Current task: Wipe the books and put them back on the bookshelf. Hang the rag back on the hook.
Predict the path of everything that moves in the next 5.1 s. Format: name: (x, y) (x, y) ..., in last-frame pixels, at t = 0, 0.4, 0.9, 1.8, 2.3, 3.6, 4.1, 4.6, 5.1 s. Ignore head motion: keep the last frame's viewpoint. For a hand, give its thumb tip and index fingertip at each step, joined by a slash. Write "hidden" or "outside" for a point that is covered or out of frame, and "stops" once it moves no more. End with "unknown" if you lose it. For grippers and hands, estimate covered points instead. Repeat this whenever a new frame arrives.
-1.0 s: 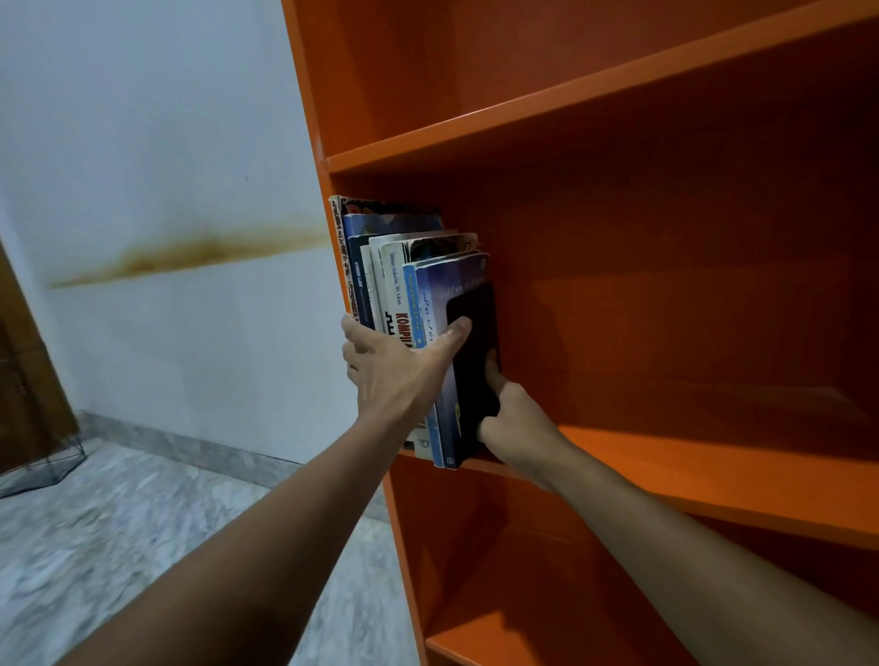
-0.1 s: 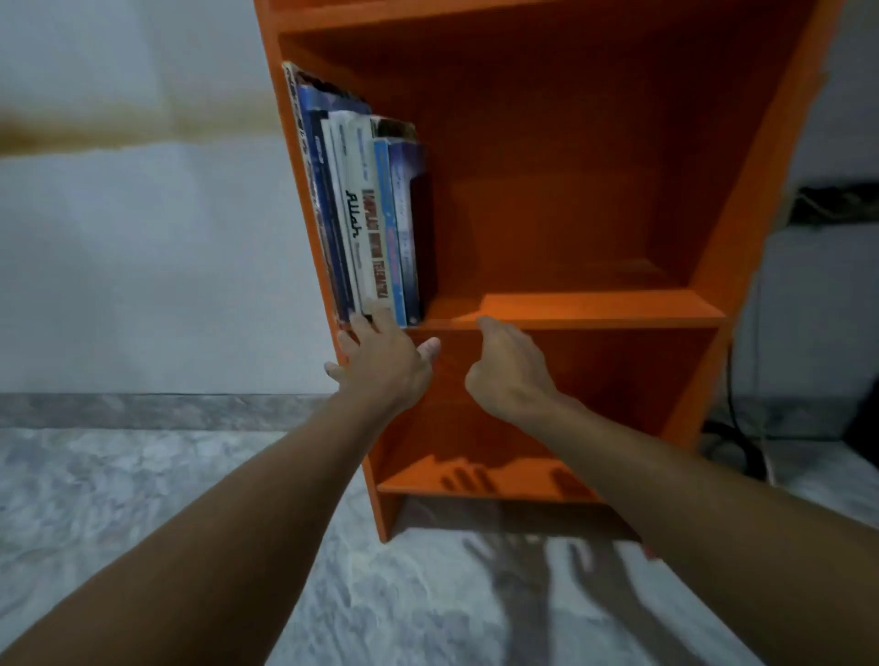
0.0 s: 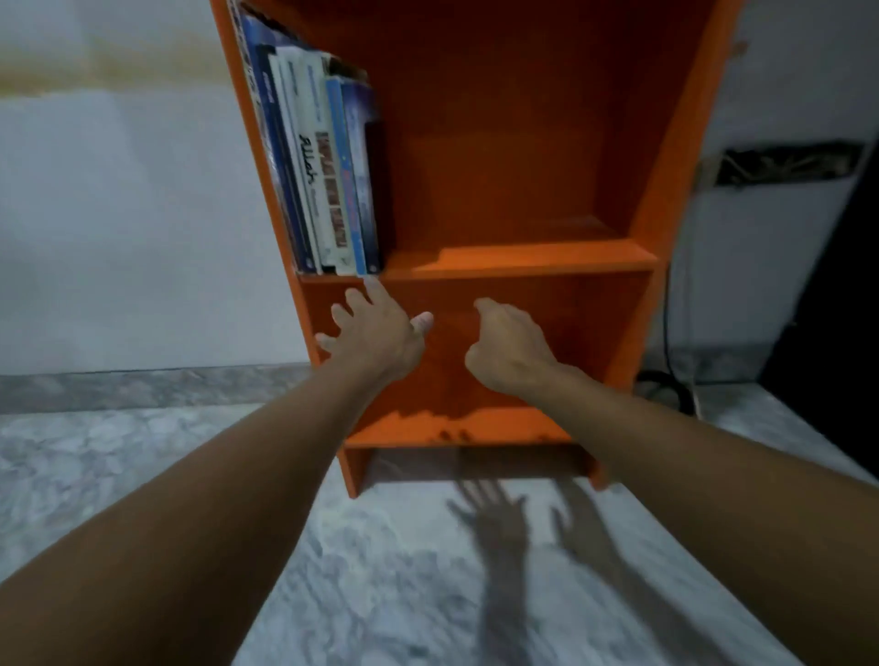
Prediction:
black and white plaid rag: hidden outside outside (527, 665) (505, 505) hidden hidden hidden outside
left hand: (425, 311)/(363, 275) (530, 505)/(494, 468) outside outside/(507, 634) (462, 449)/(474, 456) unknown
right hand: (480, 347)/(480, 306) (604, 530)/(615, 539) outside (524, 613)/(546, 598) (541, 464)/(530, 444) unknown

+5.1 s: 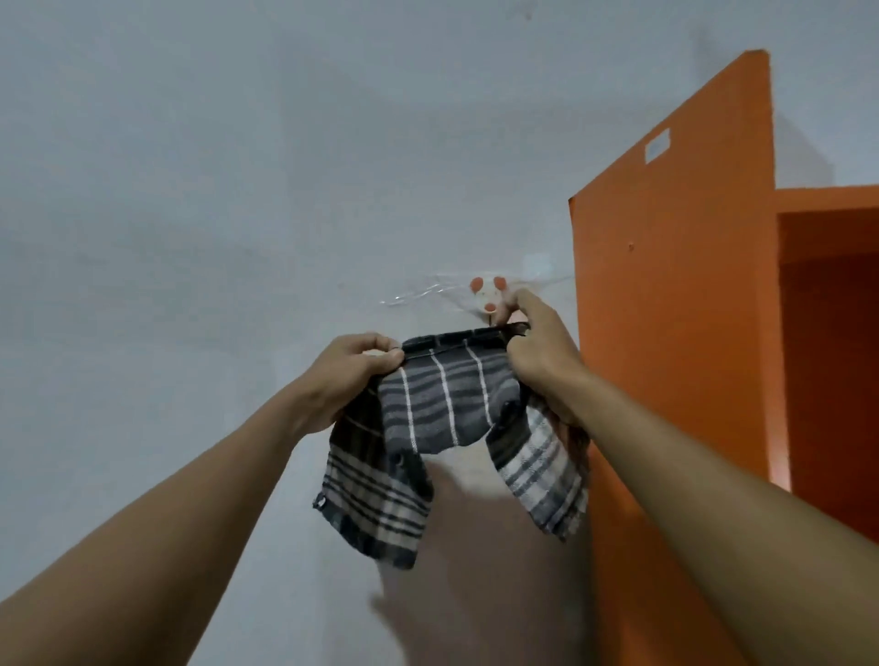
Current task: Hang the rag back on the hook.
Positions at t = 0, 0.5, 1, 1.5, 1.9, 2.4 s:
black and white plaid rag: (450, 405) (481, 374) (493, 426) (480, 367) (478, 408) (482, 427)
left hand: (404, 355)/(404, 363) (460, 321)/(464, 312) (477, 362)/(482, 358) (468, 309)/(463, 309) (462, 356)/(469, 346) (467, 389)/(482, 364)
right hand: (526, 357)/(493, 333) (516, 320)/(502, 306) (502, 370)/(497, 370) (496, 317)/(495, 308) (505, 333)/(495, 327) (501, 338)/(493, 340)

